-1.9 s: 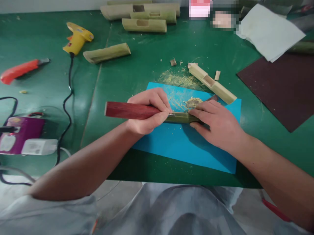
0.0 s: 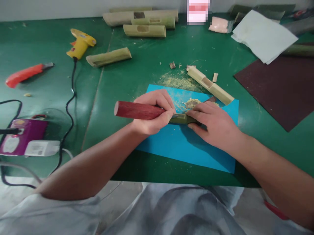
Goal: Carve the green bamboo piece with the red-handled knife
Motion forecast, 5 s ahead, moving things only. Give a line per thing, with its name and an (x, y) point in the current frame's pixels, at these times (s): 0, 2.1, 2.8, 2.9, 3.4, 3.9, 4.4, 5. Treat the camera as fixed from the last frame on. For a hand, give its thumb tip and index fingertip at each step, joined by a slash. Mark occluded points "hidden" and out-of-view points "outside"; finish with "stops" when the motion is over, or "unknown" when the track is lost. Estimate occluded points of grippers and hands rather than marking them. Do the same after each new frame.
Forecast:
red-handled carving knife: (146, 112) (146, 112) (152, 118) (152, 118) (152, 118) (143, 121) (149, 118) (152, 118)
left hand: (176, 113)/(170, 117) (166, 114)/(172, 111) (176, 122)/(178, 119) (177, 121)/(178, 119) (177, 122)/(178, 120) (178, 119)/(170, 126) (182, 122)/(179, 122) (185, 122)/(181, 123)

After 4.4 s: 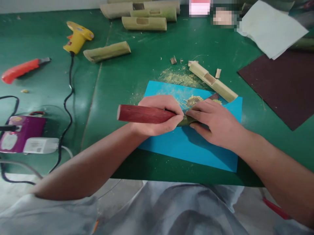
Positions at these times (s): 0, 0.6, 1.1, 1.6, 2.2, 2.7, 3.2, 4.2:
red-handled carving knife: (149, 115) (153, 115) (153, 116) (142, 127) (144, 120) (150, 118) (135, 111) (140, 120)
left hand: (183, 119)/(180, 120) (187, 120)/(183, 120) (186, 121)/(184, 122) (180, 123)/(171, 127) (183, 121)/(180, 122) (185, 119)/(182, 123) (174, 112)/(166, 118) (181, 117)/(169, 124)

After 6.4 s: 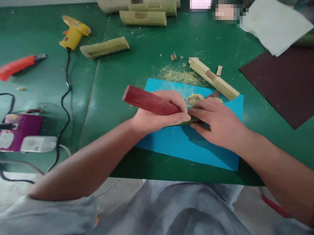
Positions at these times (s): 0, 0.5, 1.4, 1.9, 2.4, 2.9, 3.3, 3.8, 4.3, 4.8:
red-handled carving knife: (155, 104) (158, 95) (159, 96) (159, 97) (150, 95) (140, 92) (148, 98) (155, 99) (154, 100) (153, 101)
dark green bamboo piece: (185, 122) (181, 121) (181, 122) (181, 122) (182, 121) (177, 121) (178, 120) (181, 121) (184, 123) (185, 123)
left hand: (192, 119)/(184, 118) (186, 103)/(177, 104) (185, 106)/(176, 106) (186, 111)/(181, 106) (180, 101)/(177, 99) (167, 87)/(166, 94) (177, 96)/(173, 99) (185, 98)/(178, 101) (183, 98)/(177, 101) (181, 99)/(178, 101)
right hand: (192, 122)/(186, 117) (191, 122)/(187, 119) (192, 123)/(190, 121) (193, 122)/(190, 120) (193, 122)/(190, 119) (183, 121)/(183, 127) (185, 118)/(184, 123) (189, 117)/(185, 120) (197, 110)/(194, 110) (194, 117)/(195, 110)

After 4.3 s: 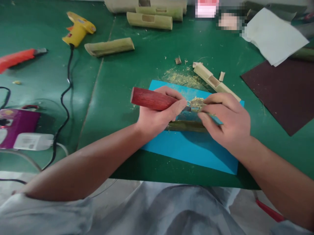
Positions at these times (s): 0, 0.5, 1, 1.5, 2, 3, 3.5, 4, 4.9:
red-handled carving knife: (160, 102) (159, 103) (160, 111) (159, 114) (163, 122) (162, 125) (154, 123) (149, 121) (168, 98)
left hand: (189, 102)/(182, 104) (187, 103)/(183, 104) (189, 121)/(187, 116) (189, 120)/(187, 116) (193, 131)/(191, 124) (190, 127)/(191, 130) (185, 124)/(182, 130) (182, 119)/(180, 123) (191, 118)/(185, 110)
right hand: (201, 113)/(198, 114) (197, 120)/(199, 113) (193, 128)/(195, 122) (192, 128)/(193, 119) (193, 126)/(192, 122) (193, 126)/(193, 125) (193, 127)/(192, 123) (191, 125)/(191, 121) (192, 125)/(190, 119)

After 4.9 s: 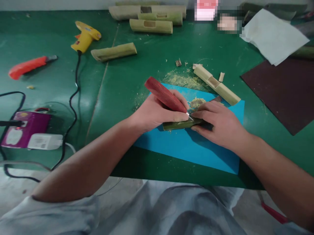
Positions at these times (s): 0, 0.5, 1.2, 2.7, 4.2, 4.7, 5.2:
red-handled carving knife: (168, 99) (156, 91) (174, 90) (175, 97) (168, 97) (168, 96) (164, 93)
left hand: (191, 118)/(185, 110) (180, 105)/(174, 93) (192, 108)/(187, 72) (194, 119)/(194, 108) (190, 117)/(187, 106) (192, 115)/(187, 106) (190, 110)/(182, 101)

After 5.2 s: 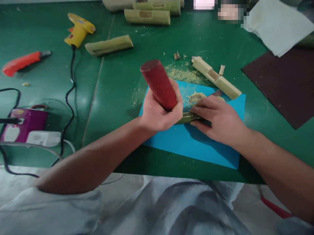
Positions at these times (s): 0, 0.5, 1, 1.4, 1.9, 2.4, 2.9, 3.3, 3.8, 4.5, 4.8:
red-handled carving knife: (161, 86) (157, 92) (169, 99) (171, 94) (161, 98) (165, 99) (166, 102) (168, 104) (163, 103) (166, 108) (167, 100)
dark green bamboo piece: (186, 118) (187, 118) (192, 119) (192, 119) (189, 118) (191, 119) (193, 118) (195, 118) (191, 118) (195, 118) (194, 118)
left hand: (188, 104)/(180, 94) (188, 108)/(181, 99) (193, 118)/(190, 106) (196, 113)/(192, 106) (185, 109)/(180, 104) (192, 113)/(189, 104) (193, 114)/(190, 105) (195, 117)/(192, 112) (190, 114)/(185, 108) (197, 120)/(192, 114) (196, 116)/(190, 113)

